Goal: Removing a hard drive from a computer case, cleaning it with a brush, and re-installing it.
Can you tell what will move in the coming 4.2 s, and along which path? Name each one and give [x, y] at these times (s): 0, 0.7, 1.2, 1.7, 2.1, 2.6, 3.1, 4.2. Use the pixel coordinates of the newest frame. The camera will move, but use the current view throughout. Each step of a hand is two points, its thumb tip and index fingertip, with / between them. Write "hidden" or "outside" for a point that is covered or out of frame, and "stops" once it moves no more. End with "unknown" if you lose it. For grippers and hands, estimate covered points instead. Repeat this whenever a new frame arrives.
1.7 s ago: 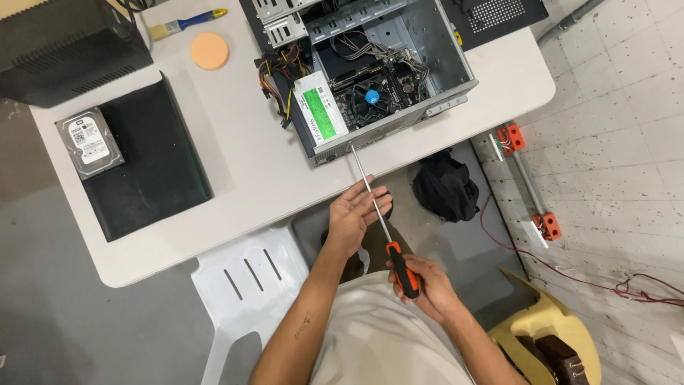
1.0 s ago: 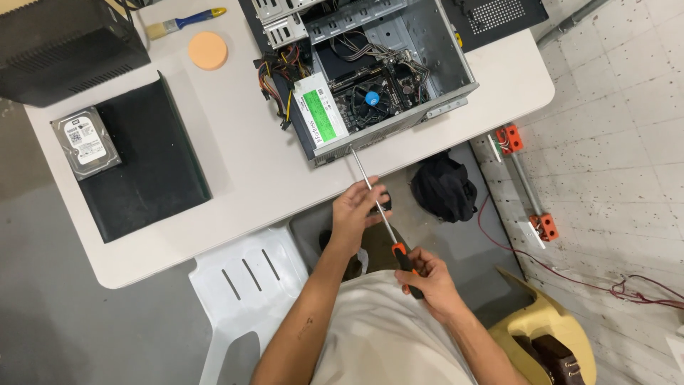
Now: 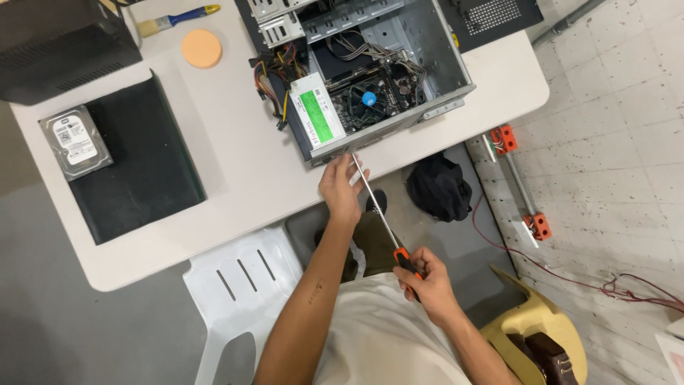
long screwdriver with orange and black handle: [399, 248] [398, 249] [385, 232] stops
left hand: [346, 156]/[349, 159] [265, 175]/[258, 164] [371, 190]/[365, 190] [368, 190]/[366, 187] [367, 189]/[365, 185] [365, 190]/[363, 186] [361, 190]/[362, 185] [372, 194]/[363, 191]
right hand: [395, 269]/[415, 272] [397, 266]/[412, 270] [386, 243]/[392, 247] [385, 242]/[391, 245] [385, 240]/[392, 243] [385, 240]/[391, 242] [382, 244]/[378, 247] [380, 250]/[388, 246]

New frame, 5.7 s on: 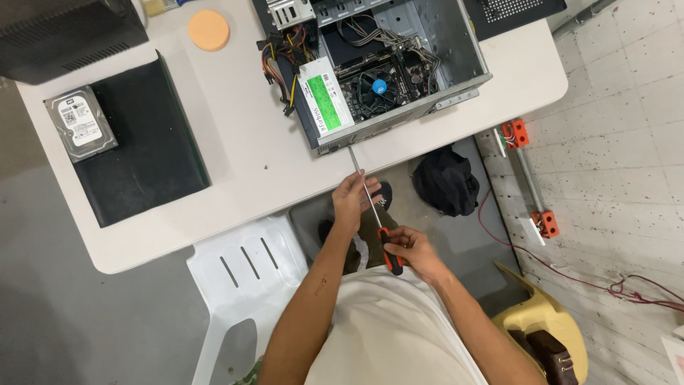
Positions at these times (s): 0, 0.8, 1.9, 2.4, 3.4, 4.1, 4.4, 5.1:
long screwdriver with orange and black handle: [382, 228] [385, 226] [383, 245] [379, 234] [358, 236] stops
left hand: [364, 175]/[364, 171] [358, 160]/[355, 160] [259, 178]/[255, 176] [276, 179]/[273, 181] [338, 186]/[333, 184] [338, 188]/[336, 179] [346, 191]/[340, 185] [343, 189]/[336, 187]
right hand: [386, 247]/[387, 237] [387, 243]/[385, 235] [384, 262]/[385, 253] [384, 246]/[379, 240] [364, 247]/[355, 242] [369, 246]/[352, 250] [357, 260]/[362, 242] [354, 257]/[355, 245]

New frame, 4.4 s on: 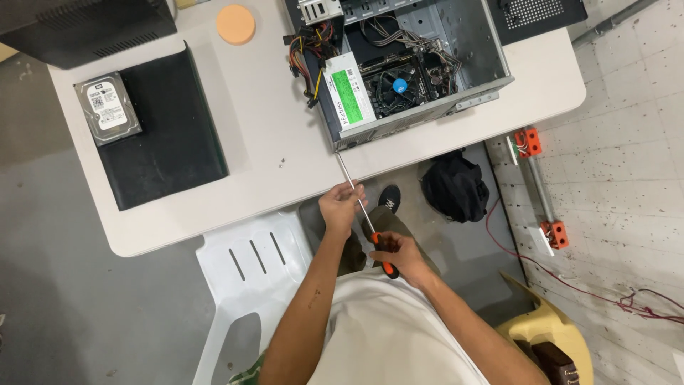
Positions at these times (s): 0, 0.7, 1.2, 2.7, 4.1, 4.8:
long screwdriver with orange and black handle: [375, 233] [374, 233] [392, 245] [392, 246] [372, 230] [376, 232]
left hand: [361, 187]/[355, 182] [358, 185]/[352, 183] [341, 154]/[338, 154] [337, 153]/[341, 152] [345, 169]/[338, 158] [345, 165]/[344, 157]
right hand: [369, 256]/[375, 239] [367, 252]/[368, 241] [387, 263]/[385, 252] [387, 265]/[387, 252] [379, 243]/[368, 242] [377, 252]/[376, 242]

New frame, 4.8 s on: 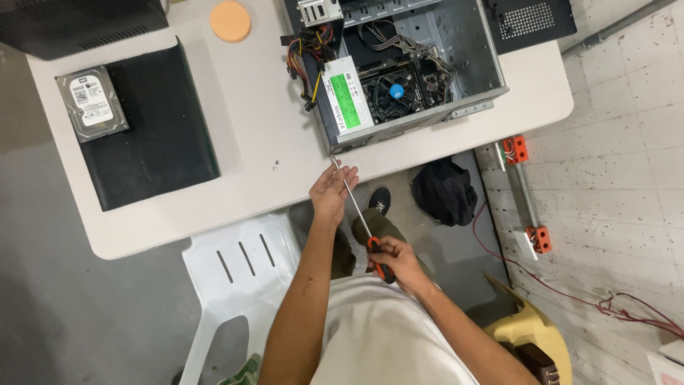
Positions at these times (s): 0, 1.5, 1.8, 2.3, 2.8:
long screwdriver with orange and black handle: [371, 237] [379, 246] [386, 258] [381, 256] [367, 248]
small metal screw: [333, 157] hidden hidden hidden [261, 166]
left hand: [341, 170]/[340, 162] [335, 159]/[339, 159] [299, 178]/[291, 179] [263, 174]/[266, 163] [272, 194]/[272, 187]
right hand: [372, 258]/[371, 247] [374, 263]/[378, 248] [383, 272]/[385, 260] [380, 270]/[380, 258] [366, 261]/[367, 250]

